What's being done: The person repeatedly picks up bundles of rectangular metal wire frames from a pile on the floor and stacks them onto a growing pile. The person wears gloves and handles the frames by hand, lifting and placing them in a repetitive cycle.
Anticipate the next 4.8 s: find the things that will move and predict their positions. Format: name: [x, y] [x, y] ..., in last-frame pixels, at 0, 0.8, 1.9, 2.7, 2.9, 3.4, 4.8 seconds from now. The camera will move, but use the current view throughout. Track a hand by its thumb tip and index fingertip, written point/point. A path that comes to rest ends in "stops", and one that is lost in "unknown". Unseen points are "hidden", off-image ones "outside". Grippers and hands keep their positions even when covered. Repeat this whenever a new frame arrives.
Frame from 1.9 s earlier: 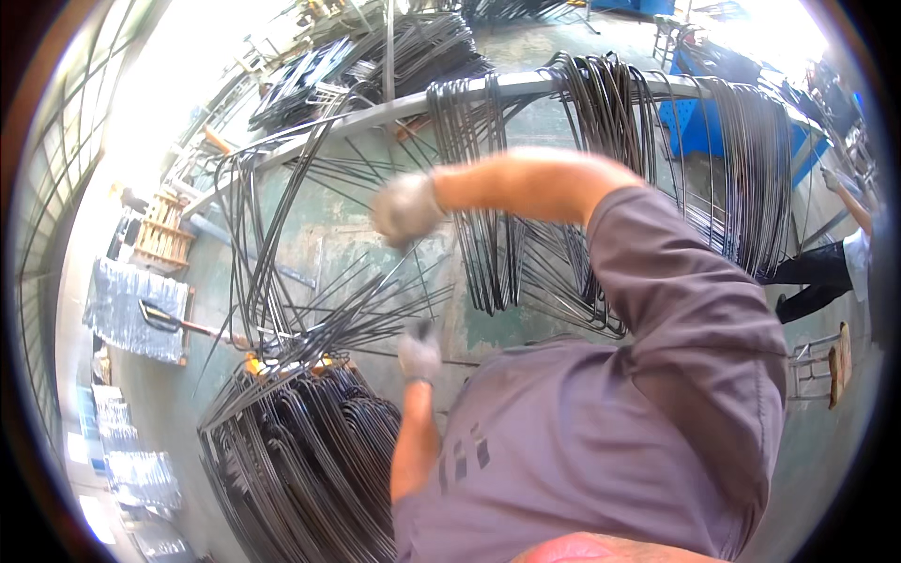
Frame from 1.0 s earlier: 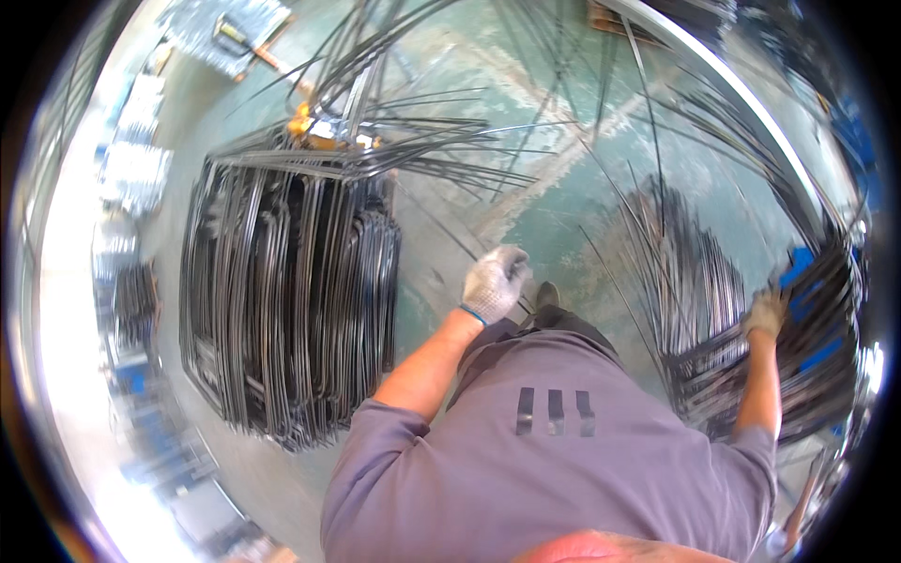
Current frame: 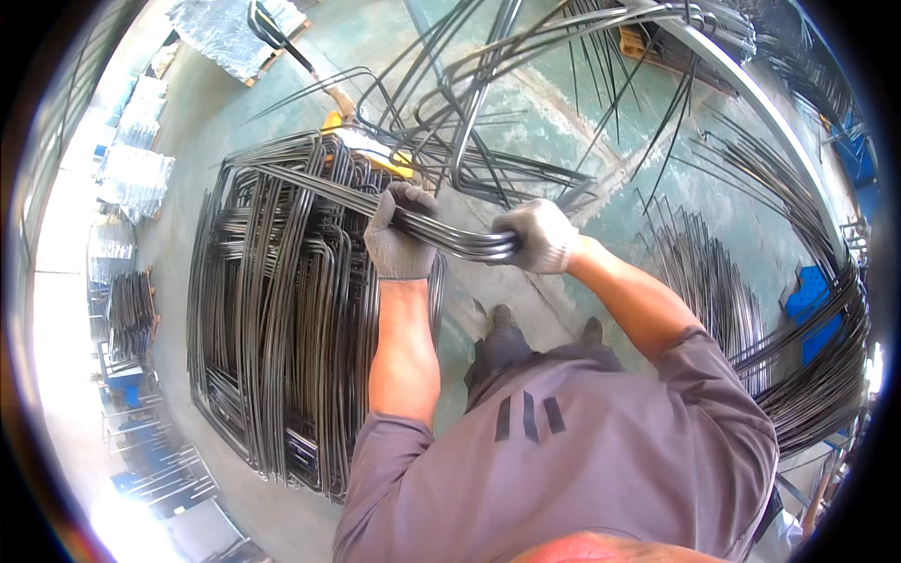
bundle of bent dark metal wire frames: [465, 243] hidden [817, 468] [786, 514] [797, 388] [765, 259] hidden
loose bunch of dark metal wire frames: [472, 84] [472, 84] [472, 84] [472, 84] [472, 84] [472, 84] [769, 359]
right hand: [500, 254]/[502, 241] [848, 417]/[845, 389] [775, 537]/[779, 528] [763, 500]/[763, 493] [833, 349]/[827, 354] [713, 225]/[742, 224] [753, 337]/[764, 326]

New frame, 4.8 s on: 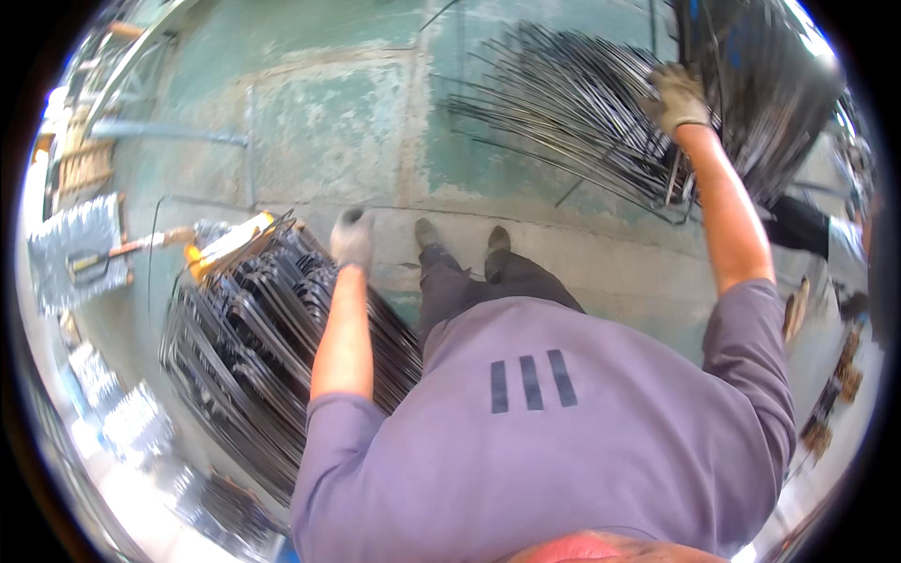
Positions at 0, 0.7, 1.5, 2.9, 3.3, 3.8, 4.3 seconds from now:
loose bunch of dark metal wire frames: [690, 106] [684, 66] [678, 83] [722, 108] [690, 77] [680, 80] hidden
left hand: [368, 213]/[361, 211] [396, 236]/[391, 230] [443, 181]/[441, 173] [605, 205]/[605, 199] [405, 206]/[401, 199] [281, 286]/[276, 284] [232, 347]/[228, 346]
right hand: [648, 100]/[653, 80] outside [656, 248]/[656, 251] [761, 81]/[749, 93] [688, 95]/[689, 95] [445, 177]/[450, 155] [240, 252]/[216, 234]

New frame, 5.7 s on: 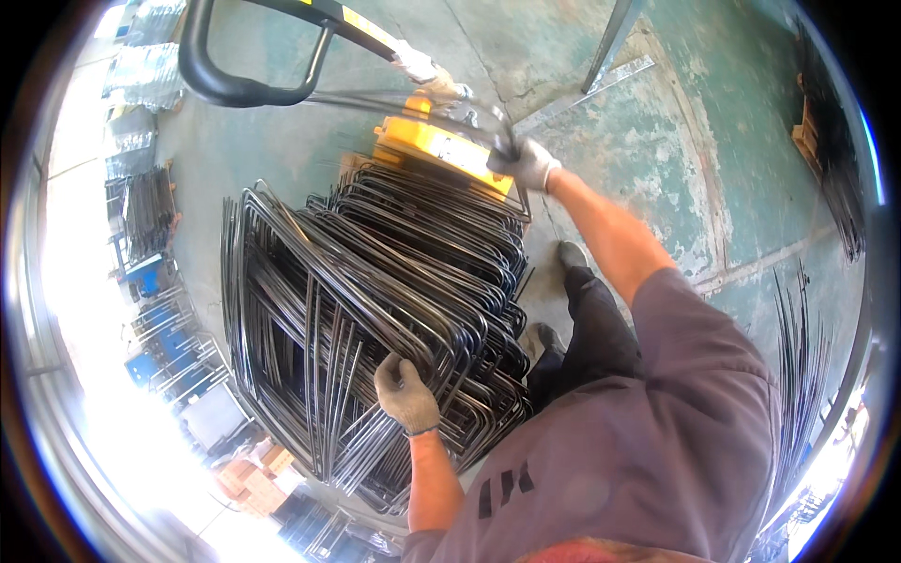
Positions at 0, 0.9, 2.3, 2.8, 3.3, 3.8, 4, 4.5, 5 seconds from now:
thin bunch of U-shaped wire frames: [503, 134] outside [745, 541] stops
bundle of U-shaped metal wire frames: hidden hidden [333, 355] [333, 355] [333, 355] [333, 355] [333, 355] [351, 375] [388, 404]
left hand: [404, 363]/[395, 356] [550, 540]/[566, 537] [568, 489]/[563, 482] [453, 507]/[451, 498] [405, 502]/[403, 498] [370, 501]/[366, 496] [370, 503]/[367, 500] [357, 499]/[355, 497] [362, 481]/[349, 469]
right hand: [490, 166]/[494, 165] [587, 527]/[599, 524] [786, 527]/[790, 527] outside outside [325, 481]/[293, 487] [341, 420]/[305, 418] [340, 420]/[333, 414] [367, 442]/[359, 436]

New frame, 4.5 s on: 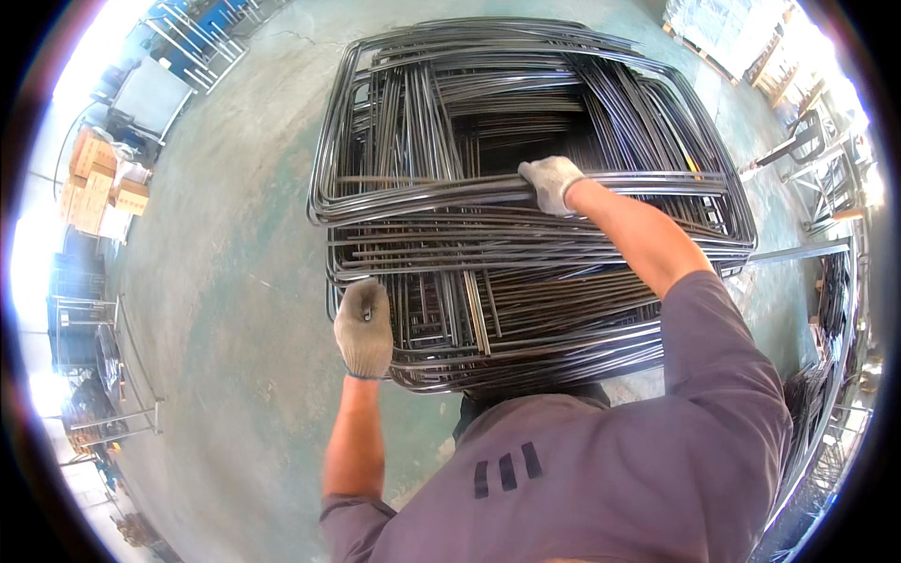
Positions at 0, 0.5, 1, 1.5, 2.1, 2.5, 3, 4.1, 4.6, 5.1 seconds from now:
bundle of U-shaped metal wire frames: [465, 191] [474, 253] [474, 283] [499, 258] [321, 214] [275, 391] [337, 483] [367, 542] [419, 539] outside
left hand: [378, 293]/[374, 286] [425, 277]/[416, 244] [394, 314]/[397, 299] [440, 321]/[436, 300] [372, 351]/[360, 327] [352, 480]/[339, 470] [380, 534]/[371, 526] outside outside outside
right hand: [544, 191]/[531, 179] [559, 240]/[547, 226] [573, 275]/[564, 262] [593, 227]/[590, 220] [342, 87]/[350, 84] [243, 349]/[246, 347] [305, 461]/[298, 450] outside outside outside

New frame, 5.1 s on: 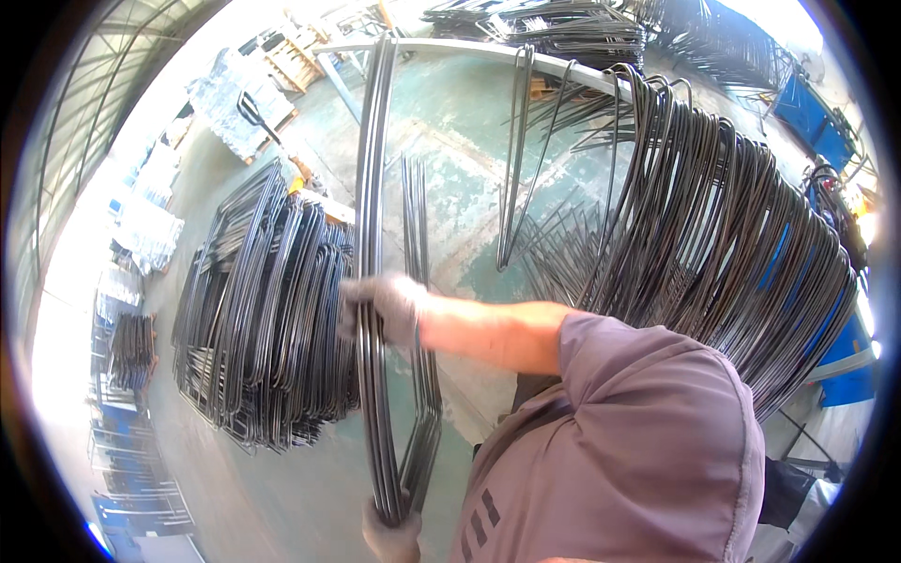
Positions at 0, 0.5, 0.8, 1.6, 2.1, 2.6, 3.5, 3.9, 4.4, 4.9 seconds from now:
bundle of U-shaped metal wire frames: [377, 394] [503, 120] [435, 102] hidden hidden hidden hidden hidden hidden hidden
large bundle of rectangular wire frames: [260, 183] [260, 183] [260, 183] [260, 183] [260, 183] [274, 180] [270, 167] [267, 157] [256, 155] [296, 150]
left hand: [412, 504]/[394, 485] [457, 217]/[448, 183] [397, 291]/[395, 275] [226, 291]/[220, 292] [240, 295]/[240, 307] [245, 294]/[249, 311] [255, 297]/[254, 304] [247, 307]/[243, 296] [228, 339]/[225, 329] [209, 334]/[206, 328]
right hand: [345, 280]/[350, 292] [500, 27]/[510, 26] [418, 133]/[411, 105] [300, 215]/[308, 197] [271, 187]/[272, 163] [278, 189]/[280, 184] [276, 178]/[279, 179] [270, 170]/[271, 171] [263, 156]/[263, 154] [298, 140]/[299, 136]

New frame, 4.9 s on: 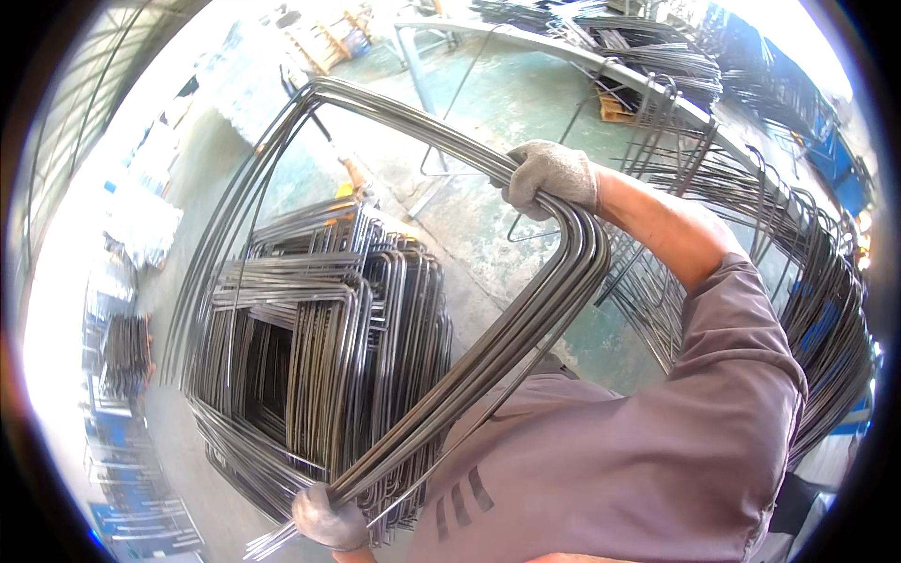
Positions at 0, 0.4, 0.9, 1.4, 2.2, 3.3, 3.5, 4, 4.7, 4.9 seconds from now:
large bundle of rectangular wire frames: [580, 253] [702, 212] [700, 235] [714, 302] [744, 273] [812, 364] [806, 365] [736, 281] [724, 293] [767, 259]
left hand: [333, 497]/[328, 493] [369, 450]/[369, 437] [470, 455]/[470, 448] [528, 498]/[508, 474] [551, 466]/[552, 458] [628, 337]/[632, 328] [614, 348]/[618, 337] [677, 250]/[690, 253] [750, 260]/[747, 227] [825, 256]/[824, 221]
right hand: [519, 200]/[510, 188] [649, 136]/[635, 134] [660, 199]/[654, 191] [681, 260]/[678, 251] [722, 241]/[720, 227] [814, 347]/[820, 339] [803, 359]/[810, 352] [764, 386]/[773, 369] [765, 422]/[774, 408] [785, 424]/[796, 411]

